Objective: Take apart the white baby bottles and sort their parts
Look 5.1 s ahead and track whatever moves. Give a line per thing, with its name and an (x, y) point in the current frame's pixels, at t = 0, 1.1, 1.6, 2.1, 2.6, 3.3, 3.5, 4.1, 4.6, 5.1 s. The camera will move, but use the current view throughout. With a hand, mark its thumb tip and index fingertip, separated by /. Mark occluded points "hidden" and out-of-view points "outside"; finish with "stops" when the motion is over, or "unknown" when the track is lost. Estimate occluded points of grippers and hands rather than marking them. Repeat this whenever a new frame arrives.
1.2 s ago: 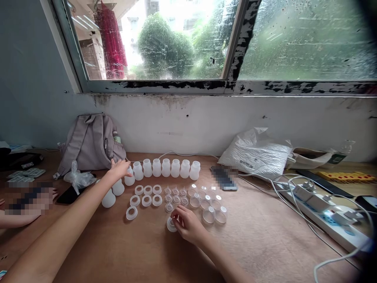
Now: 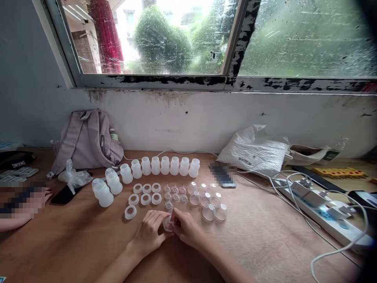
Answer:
white screw ring: (167, 224) (143, 213) stops
clear silicone nipple: (169, 222) (179, 206) (178, 206) stops
white baby bottle with nipple: (114, 182) (114, 182) (114, 182) (114, 182) (115, 184) (172, 194) (167, 197) (177, 223) (179, 218) (180, 212)
clear bottle cap: (110, 174) (110, 174) (110, 174) (110, 174) (127, 176) (158, 180) (160, 180) (188, 196) (192, 194) (193, 192)
left hand: (171, 231)/(172, 217) (143, 217)/(143, 207) (148, 215)/(146, 198) (147, 210)/(145, 195) (119, 172)/(109, 170) (165, 186)/(163, 176) (176, 197)/(175, 194) (177, 224)/(189, 221) (176, 219)/(190, 222) (180, 212)/(190, 215)
right hand: (171, 225)/(175, 225) (181, 208)/(178, 205) (181, 208)/(178, 203) (180, 207)/(178, 204) (180, 207)/(178, 203) (177, 210)/(180, 192) (177, 214)/(174, 200) (189, 197)/(186, 192) (194, 194)/(190, 188) (195, 190)/(192, 186)

